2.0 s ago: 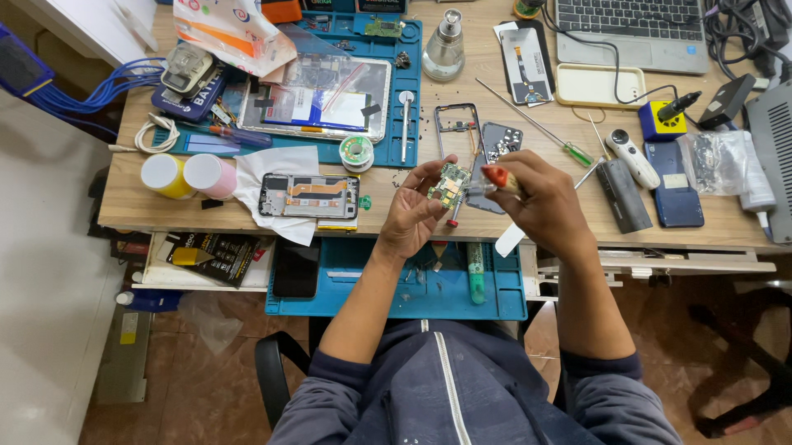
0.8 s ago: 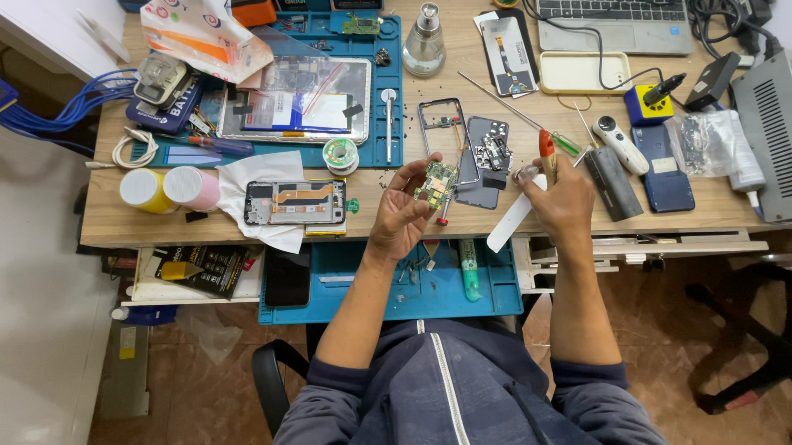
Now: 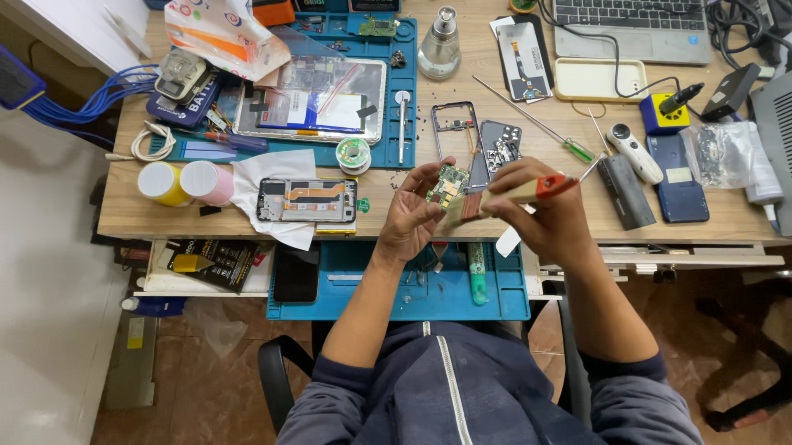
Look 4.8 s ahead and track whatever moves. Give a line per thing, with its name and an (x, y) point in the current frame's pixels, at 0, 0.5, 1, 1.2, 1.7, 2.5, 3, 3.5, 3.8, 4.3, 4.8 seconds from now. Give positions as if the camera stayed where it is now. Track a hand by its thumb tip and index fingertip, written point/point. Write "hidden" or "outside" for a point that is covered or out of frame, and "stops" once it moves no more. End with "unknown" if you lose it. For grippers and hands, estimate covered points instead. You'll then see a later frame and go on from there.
paintbrush with red-tipped wooden handle: (510, 197) (508, 172) (517, 158) (493, 211) (517, 158) (497, 177) (523, 160) (496, 200) (494, 197) (517, 180) (504, 200)
right hand: (482, 201)/(491, 189) (480, 170)/(496, 164) (494, 153)/(512, 149) (463, 217)/(479, 206) (493, 158)/(509, 152) (469, 177)/(488, 172) (496, 162)/(512, 152) (473, 207)/(484, 197) (474, 202)/(481, 193) (493, 180)/(504, 175) (482, 203)/(493, 193)

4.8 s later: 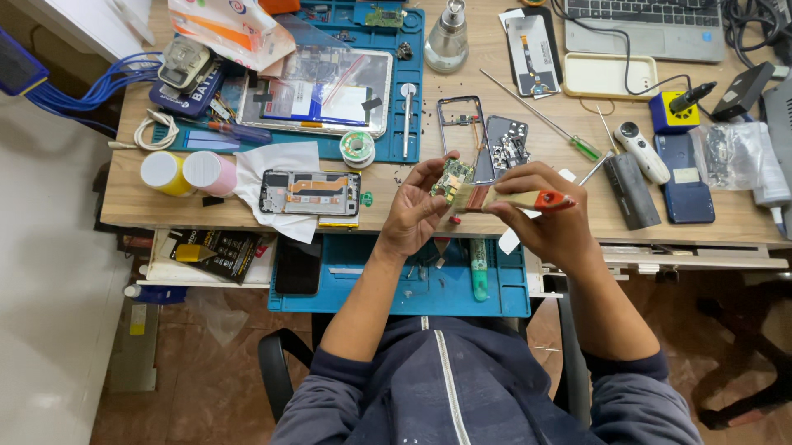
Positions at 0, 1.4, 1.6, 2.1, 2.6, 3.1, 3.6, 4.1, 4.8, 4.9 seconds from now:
paintbrush with red-tipped wooden handle: (510, 199) (518, 187) (500, 204) (525, 169) (503, 198) (519, 178) (496, 205) (501, 211) (502, 193) (510, 200)
right hand: (487, 201)/(499, 192) (494, 190)/(503, 181) (476, 208)/(489, 199) (504, 167)/(515, 162) (482, 196)/(492, 192) (496, 178)/(506, 168) (477, 211)/(481, 201) (482, 217)/(485, 209) (480, 200)/(485, 190) (485, 205)/(489, 198)

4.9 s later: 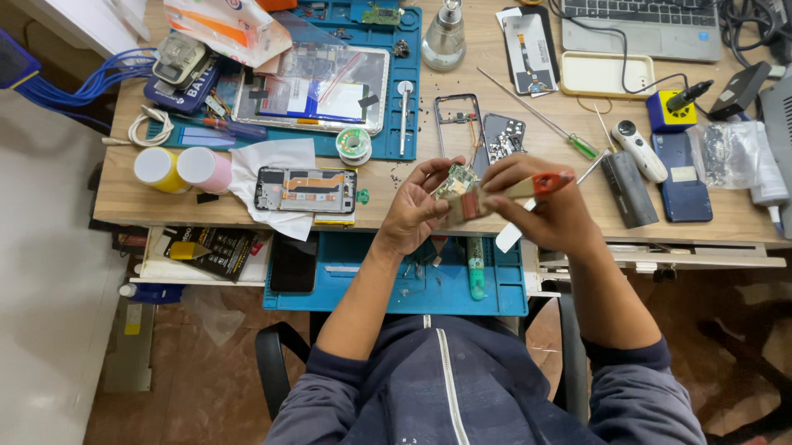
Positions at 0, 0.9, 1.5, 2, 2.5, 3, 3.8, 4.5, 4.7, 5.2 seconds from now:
paintbrush with red-tipped wooden handle: (506, 195) (506, 191) (493, 199) (510, 166) (515, 148) (503, 155) (497, 166) (503, 197) (517, 179) (498, 198)
left hand: (451, 203)/(449, 157) (441, 199)/(449, 160) (427, 194)/(447, 169) (428, 189)/(449, 169) (423, 190)/(453, 168) (425, 195)/(450, 166) (426, 190)/(445, 160) stops
right hand: (481, 200)/(485, 193) (487, 198)/(489, 184) (471, 207)/(473, 195) (492, 165)/(490, 158) (498, 139)/(501, 136) (484, 146)/(495, 149) (485, 151)/(495, 158) (487, 195)/(489, 190) (500, 182)/(502, 170) (480, 198)/(475, 191)

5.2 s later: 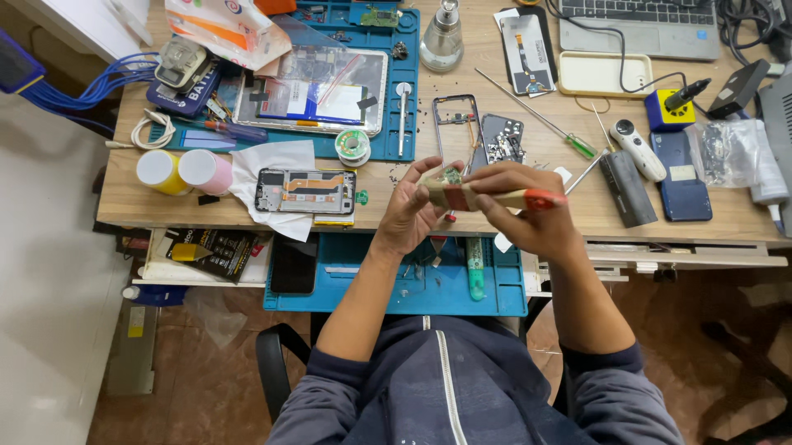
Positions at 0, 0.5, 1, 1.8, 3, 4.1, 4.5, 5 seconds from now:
paintbrush with red-tipped wooden handle: (495, 198) (496, 193) (502, 180) (507, 179) (511, 182) (517, 188) (507, 198) (497, 202)
right hand: (477, 197)/(472, 191) (483, 191)/(475, 180) (488, 177)/(483, 170) (493, 172)/(489, 171) (497, 175)/(495, 173) (500, 177)/(497, 178) (489, 187)/(491, 196) (475, 193)/(473, 198)

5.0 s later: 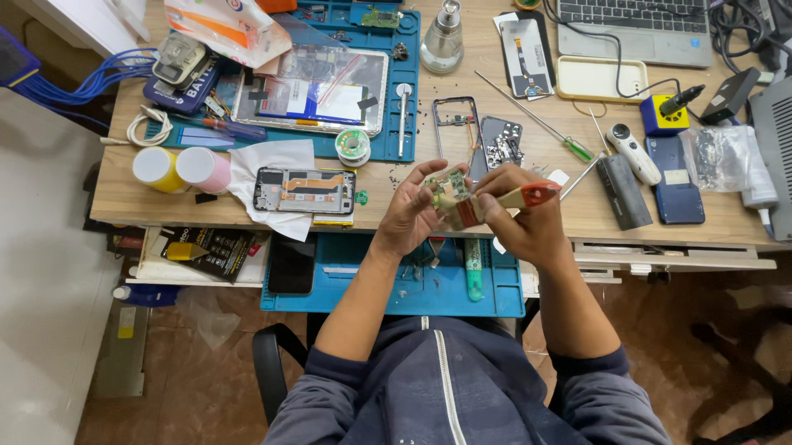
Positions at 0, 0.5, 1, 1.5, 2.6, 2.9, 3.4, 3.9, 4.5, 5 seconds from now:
paintbrush with red-tipped wooden handle: (500, 203) (493, 202) (486, 203) (488, 198) (515, 195) (500, 203) (499, 186) (500, 177) (512, 176) (515, 183)
left hand: (428, 188)/(446, 157) (424, 188)/(446, 159) (414, 184)/(443, 161) (414, 178)/(442, 158) (411, 174)/(435, 155) (411, 174)/(436, 155) (418, 181)/(441, 159) (418, 182)/(440, 158) (414, 175)/(439, 159) (412, 169)/(437, 157)
right hand: (479, 193)/(476, 198) (474, 197)/(468, 194) (470, 196)/(462, 191) (474, 197)/(470, 187) (505, 186)/(498, 182) (481, 199)/(488, 194) (481, 175)/(488, 179) (485, 163)/(492, 171) (492, 172)/(502, 164) (500, 173)/(500, 172)

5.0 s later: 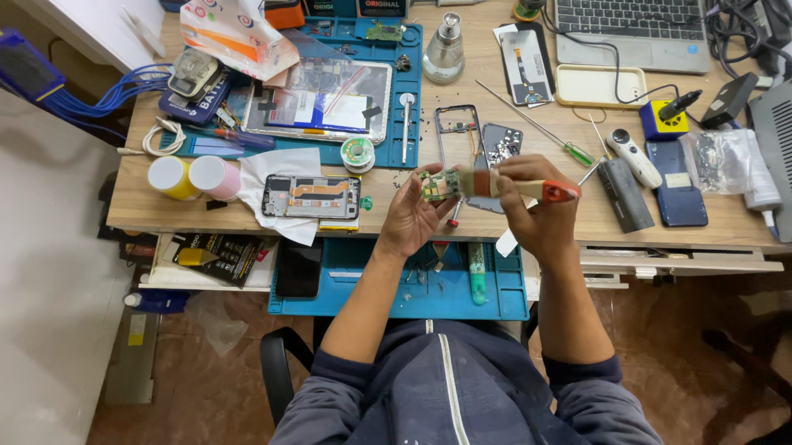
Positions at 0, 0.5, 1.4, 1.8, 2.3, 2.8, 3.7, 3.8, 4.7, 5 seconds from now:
small green phone circuit board: (439, 187) (438, 183) (449, 210) (460, 208) (441, 220) (414, 207) (418, 211) (416, 208) (423, 216) (424, 217)
paintbrush with red-tipped wooden handle: (512, 187) (534, 216) (476, 238) (492, 242) (475, 251) (534, 240) (518, 216) (537, 212) (468, 271) (467, 273)
left hand: (414, 176)/(438, 164) (409, 174)/(439, 164) (413, 196)/(453, 188) (427, 211)/(428, 208) (436, 225)/(450, 190) (404, 213)/(415, 180) (411, 215)/(420, 185) (407, 214)/(416, 184) (413, 222)/(426, 189) (417, 221)/(430, 190)
right hand: (498, 177)/(498, 176) (521, 204)/(517, 205) (472, 218)/(465, 204) (469, 222)/(465, 228) (454, 236)/(450, 244) (552, 221)/(515, 218) (492, 211)/(504, 203) (516, 205)/(522, 197) (451, 236)/(445, 225) (446, 235)/(446, 229)

